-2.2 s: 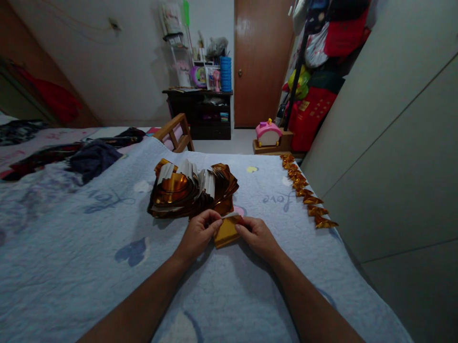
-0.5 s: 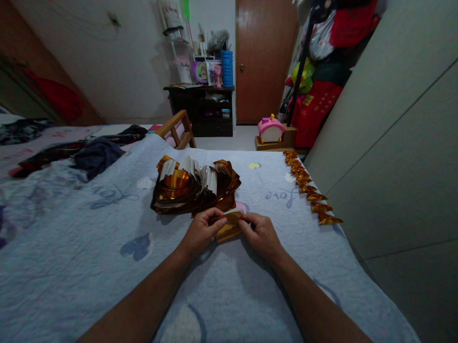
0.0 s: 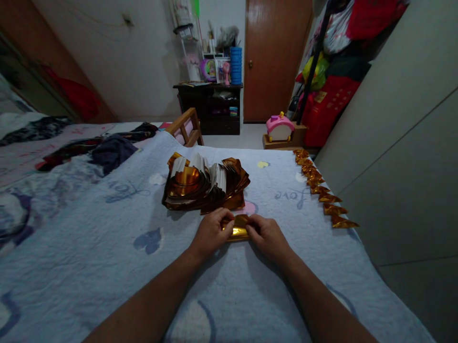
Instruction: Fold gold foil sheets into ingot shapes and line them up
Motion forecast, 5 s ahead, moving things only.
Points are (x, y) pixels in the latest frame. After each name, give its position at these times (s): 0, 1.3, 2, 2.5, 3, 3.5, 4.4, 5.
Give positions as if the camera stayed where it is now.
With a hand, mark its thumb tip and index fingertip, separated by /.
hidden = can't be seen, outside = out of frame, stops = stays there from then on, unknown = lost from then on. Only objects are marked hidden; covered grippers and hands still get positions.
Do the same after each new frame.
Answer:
left hand: (232, 222)/(234, 224) (238, 232)/(240, 217) (228, 230)/(232, 229) (229, 224)/(230, 223) (228, 223)/(229, 224) (240, 234)/(243, 232) (239, 234)/(242, 229) (233, 231)/(233, 229)
right hand: (249, 227)/(243, 228) (257, 226)/(254, 217) (255, 229)/(252, 226) (254, 227)/(251, 229) (254, 227)/(251, 229) (253, 226)/(251, 220) (256, 229)/(252, 217) (254, 230)/(248, 220)

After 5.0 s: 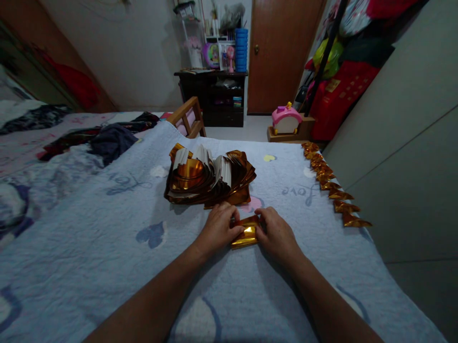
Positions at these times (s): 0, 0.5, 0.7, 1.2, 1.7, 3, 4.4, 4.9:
left hand: (238, 226)/(238, 224) (241, 228)/(245, 224) (243, 228)/(247, 226) (247, 229)/(251, 214) (250, 226)/(248, 213) (246, 218)/(241, 218) (240, 220)/(242, 223) (246, 221)/(248, 224)
right hand: (260, 226)/(254, 216) (258, 226)/(253, 217) (256, 224)/(255, 209) (256, 225)/(256, 225) (257, 223)/(259, 227) (257, 219)/(258, 225) (260, 219)/(260, 216) (260, 219)/(260, 211)

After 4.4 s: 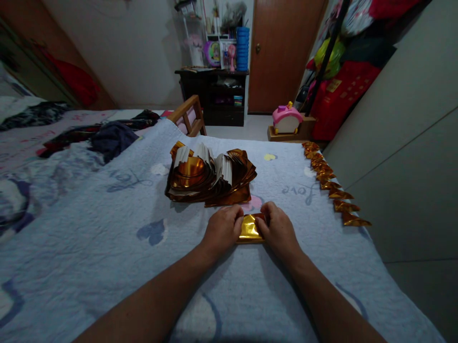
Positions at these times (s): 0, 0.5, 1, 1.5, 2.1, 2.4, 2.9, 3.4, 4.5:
gold foil sheet: (250, 228) (251, 228) (251, 231) (247, 229) (250, 228) (252, 227) (253, 228) (253, 222) (254, 216)
left hand: (240, 218)/(243, 221) (246, 219)/(248, 222) (248, 230)/(250, 225) (245, 240)/(249, 228) (247, 243)/(249, 227) (247, 243)/(250, 227) (246, 250)/(248, 230) (249, 234)/(252, 236) (246, 223)/(245, 226)
right hand: (260, 218)/(260, 215) (260, 217)/(260, 210) (255, 223)/(251, 228) (253, 228)/(248, 227) (251, 236)/(254, 214) (265, 235)/(266, 203) (267, 238)/(258, 221) (256, 231)/(251, 229) (261, 224)/(258, 213)

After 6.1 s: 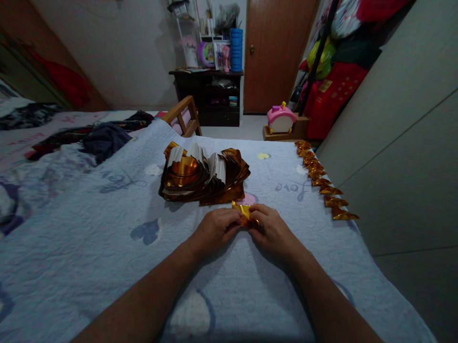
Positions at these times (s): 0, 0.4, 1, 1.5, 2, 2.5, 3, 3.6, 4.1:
left hand: (240, 226)/(244, 226) (240, 229)/(242, 231) (237, 222)/(238, 227) (236, 220)/(233, 224) (235, 220)/(233, 224) (235, 221)/(235, 224) (235, 221)/(234, 225) (234, 221)/(233, 222) (233, 222)/(233, 221)
right hand: (253, 226)/(246, 224) (253, 226)/(248, 227) (254, 219)/(254, 223) (255, 218)/(255, 223) (254, 218)/(256, 223) (253, 219)/(256, 222) (256, 217)/(257, 222) (256, 217)/(258, 220) (257, 217)/(257, 218)

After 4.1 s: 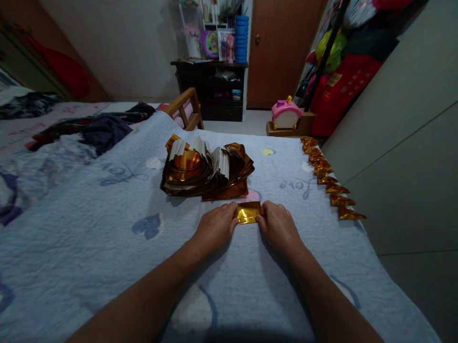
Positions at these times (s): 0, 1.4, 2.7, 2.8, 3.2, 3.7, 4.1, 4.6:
gold foil sheet: (248, 213) (247, 212) (247, 210) (246, 209) (251, 215) (252, 216) (251, 212) (252, 200)
left hand: (236, 218)/(236, 218) (237, 220)/(238, 223) (242, 220)/(244, 220) (243, 217)/(244, 217) (243, 215)/(241, 219) (241, 216)/(245, 199) (242, 210)/(249, 208) (235, 207)/(245, 199)
right hand: (261, 214)/(260, 215) (253, 217)/(258, 212) (252, 216)/(250, 219) (253, 217)/(249, 217) (260, 213)/(258, 217) (266, 205)/(259, 204) (263, 207)/(257, 206) (262, 208)/(267, 191)

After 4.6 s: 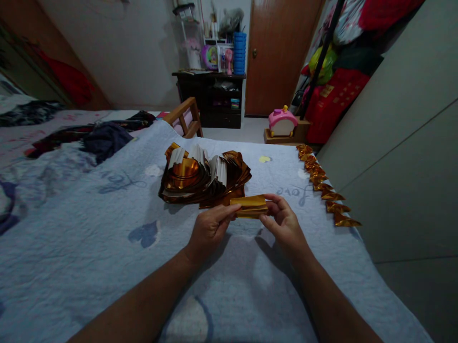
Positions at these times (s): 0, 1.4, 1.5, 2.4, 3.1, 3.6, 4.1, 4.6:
gold foil sheet: (249, 207) (246, 224) (245, 224) (247, 227) (248, 210) (248, 212) (248, 219) (253, 232)
left hand: (232, 215)/(242, 206) (245, 217)/(244, 210) (244, 216)/(244, 209) (245, 224)/(244, 211) (247, 219)/(241, 206) (235, 222)/(236, 207) (242, 218)/(247, 218) (245, 223)/(248, 227)
right hand: (259, 215)/(264, 198) (252, 217)/(251, 212) (249, 222)/(247, 211) (248, 223)/(245, 222) (247, 218)/(245, 209) (255, 217)/(251, 220) (246, 223)/(244, 222) (257, 216)/(254, 223)

